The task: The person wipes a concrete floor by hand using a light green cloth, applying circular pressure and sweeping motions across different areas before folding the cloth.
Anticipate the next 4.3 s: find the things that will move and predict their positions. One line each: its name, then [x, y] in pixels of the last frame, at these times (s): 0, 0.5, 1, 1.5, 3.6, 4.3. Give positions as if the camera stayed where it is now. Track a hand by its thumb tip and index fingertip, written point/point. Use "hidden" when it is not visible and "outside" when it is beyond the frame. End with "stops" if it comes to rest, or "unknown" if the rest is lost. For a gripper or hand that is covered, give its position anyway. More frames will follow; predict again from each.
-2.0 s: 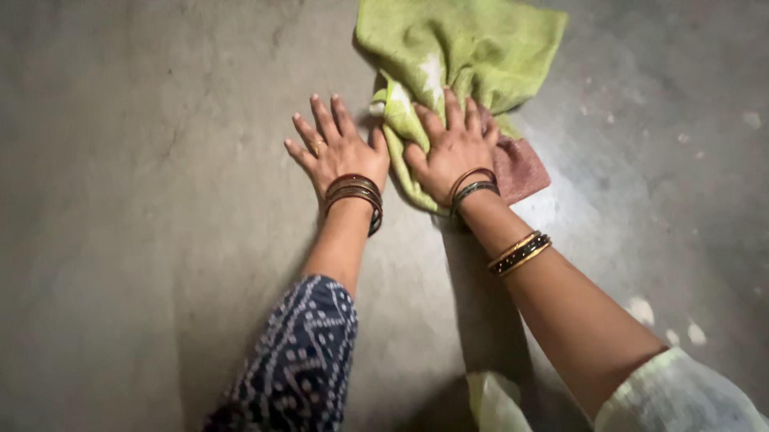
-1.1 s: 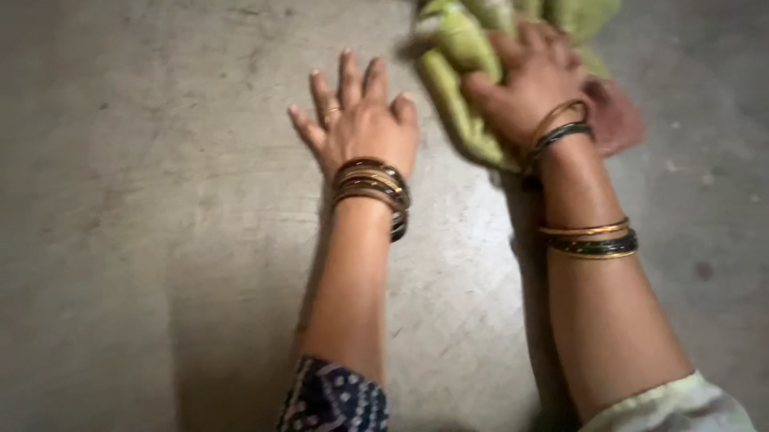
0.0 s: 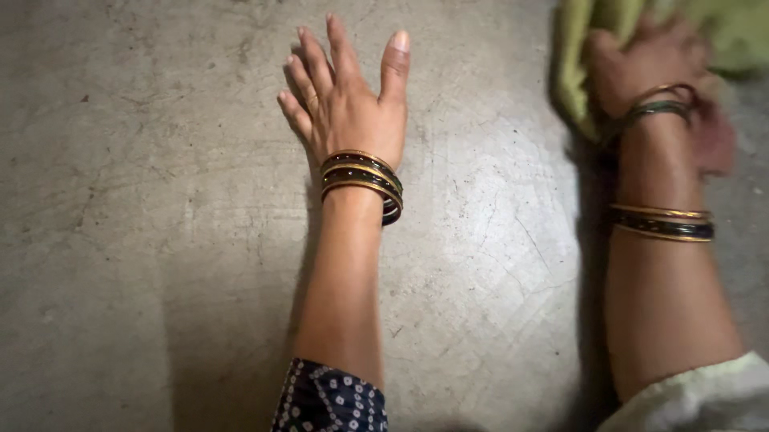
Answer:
light green cloth with stars and a pink patch: [655, 30] [423, 39] [573, 37] [391, 57] [579, 57] [543, 62]
left hand: [399, 45]/[323, 16] [399, 34]/[312, 7] [400, 64]/[330, 20] [413, 39]/[312, 4] [423, 49]/[321, 14] [423, 48]/[319, 16]
right hand: [588, 44]/[639, 12] [394, 139]/[395, 67] [488, 53]/outside [400, 154]/[392, 100] [517, 40]/[560, 28] [490, 52]/[508, 53]

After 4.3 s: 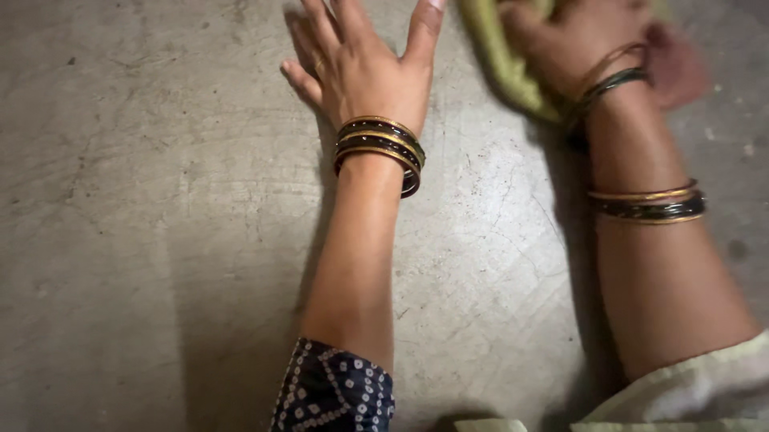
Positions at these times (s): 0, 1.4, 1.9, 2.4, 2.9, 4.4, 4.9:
light green cloth with stars and a pink patch: [571, 24] [625, 18] outside [181, 85] [254, 16] [381, 90] [696, 91]
left hand: [438, 4]/outside [435, 8]/outside [263, 112]/[209, 68] [144, 118]/[74, 99] [163, 123]/[90, 93] [292, 172]/[232, 139] [395, 208]/[323, 160]
right hand: [513, 13]/[531, 15] outside [451, 58]/outside [178, 198]/[174, 118] [204, 70]/outside [321, 213]/[340, 140] [574, 177]/[620, 115]

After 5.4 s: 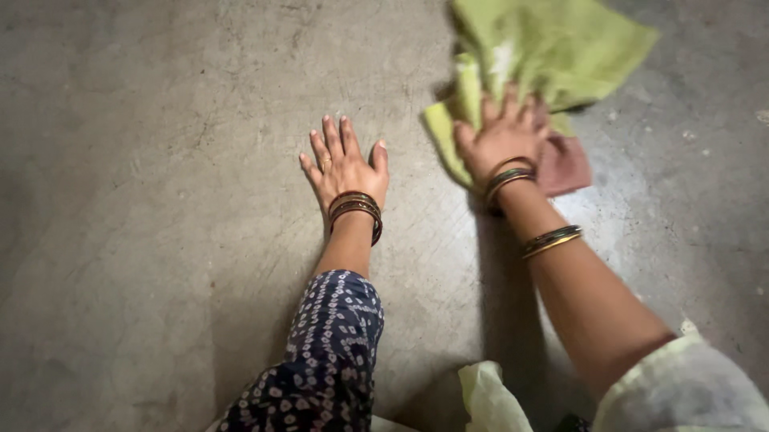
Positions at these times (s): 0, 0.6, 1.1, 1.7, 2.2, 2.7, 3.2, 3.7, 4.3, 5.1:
light green cloth with stars and a pink patch: [531, 72] [484, 86] [642, 89] [445, 116] [547, 87] [442, 116] [570, 84] [473, 122] [459, 83] [443, 138]
right hand: [460, 125]/[489, 90] [449, 146]/[470, 99] [567, 129]/[605, 98] [399, 191]/[409, 150] [486, 136]/[510, 100] [397, 186]/[408, 144] [506, 135]/[532, 98] [426, 193]/[439, 151] [421, 149]/[432, 106] [404, 216]/[413, 171]

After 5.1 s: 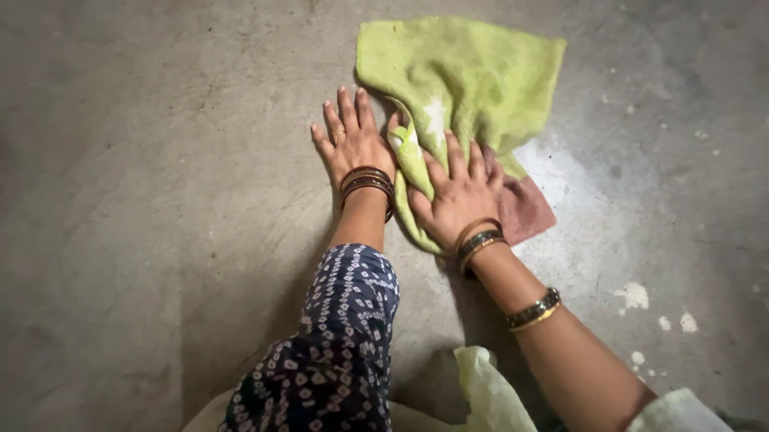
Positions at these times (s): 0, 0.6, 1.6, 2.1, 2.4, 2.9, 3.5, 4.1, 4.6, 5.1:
light green cloth with stars and a pink patch: [463, 118] [515, 57] [424, 93] [436, 31] [436, 67] [440, 98] [447, 13] [329, 40] [337, 110] [440, 82]
left hand: [393, 118]/[357, 90] [399, 116]/[358, 89] [487, 136]/[457, 92] [489, 75]/[463, 31] [489, 116]/[462, 70] [493, 151]/[469, 103] [500, 54]/[478, 10] [380, 81]/[352, 41] [399, 144]/[363, 105] [491, 136]/[465, 87]
right hand: [416, 196]/[428, 151] [448, 120]/[468, 80] [536, 161]/[538, 140] [538, 150]/[554, 121] stops

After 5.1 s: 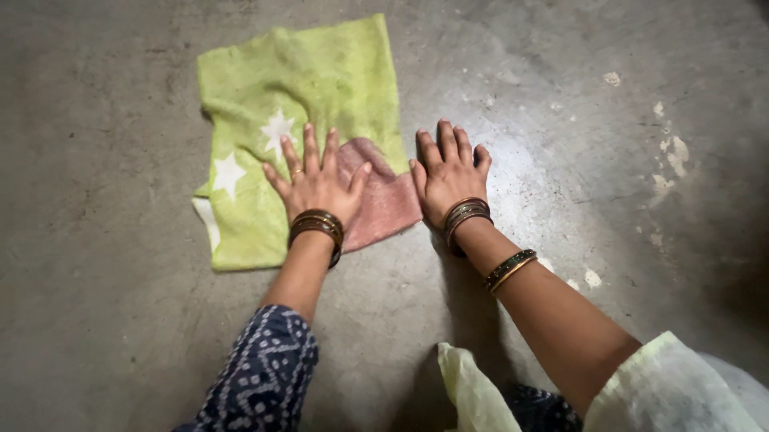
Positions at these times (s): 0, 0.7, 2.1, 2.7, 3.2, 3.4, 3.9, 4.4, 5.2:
light green cloth with stars and a pink patch: [303, 132] [357, 105] [217, 84] [148, 193] [377, 156] [376, 156] [377, 158] [255, 177] [404, 112]
left hand: [367, 167]/[331, 129] [402, 143]/[389, 107] [276, 95]/[247, 65] [222, 176]/[178, 159] [367, 167]/[359, 136] [216, 203]/[186, 185] [204, 226]/[143, 224] [211, 234]/[150, 223] [206, 224]/[147, 222]
right hand: [415, 167]/[424, 133] [422, 169]/[429, 135] [417, 165]/[423, 131] [417, 166]/[423, 132] [413, 166]/[434, 124] [405, 179]/[424, 134] [396, 159]/[412, 125] [248, 243]/[225, 205] [359, 155]/[372, 108]

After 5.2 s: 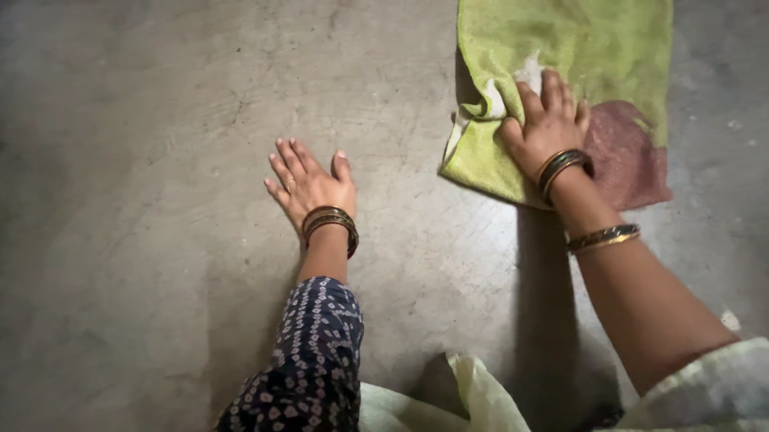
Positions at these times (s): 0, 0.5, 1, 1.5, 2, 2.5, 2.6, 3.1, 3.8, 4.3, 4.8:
light green cloth with stars and a pink patch: [562, 90] [527, 88] [382, 111] [394, 121] [390, 126] [538, 80] [594, 81] [538, 96] [398, 125] [640, 97] [477, 121]
right hand: [499, 125]/[525, 80] [442, 159]/[451, 119] [365, 181]/[360, 158] [473, 152]/[486, 119] [357, 172]/[362, 129] [486, 109]/[508, 74] [539, 104]/[565, 68] [480, 122]/[509, 85] [370, 166]/[371, 127] [590, 116]/[615, 82] [433, 156]/[450, 115]

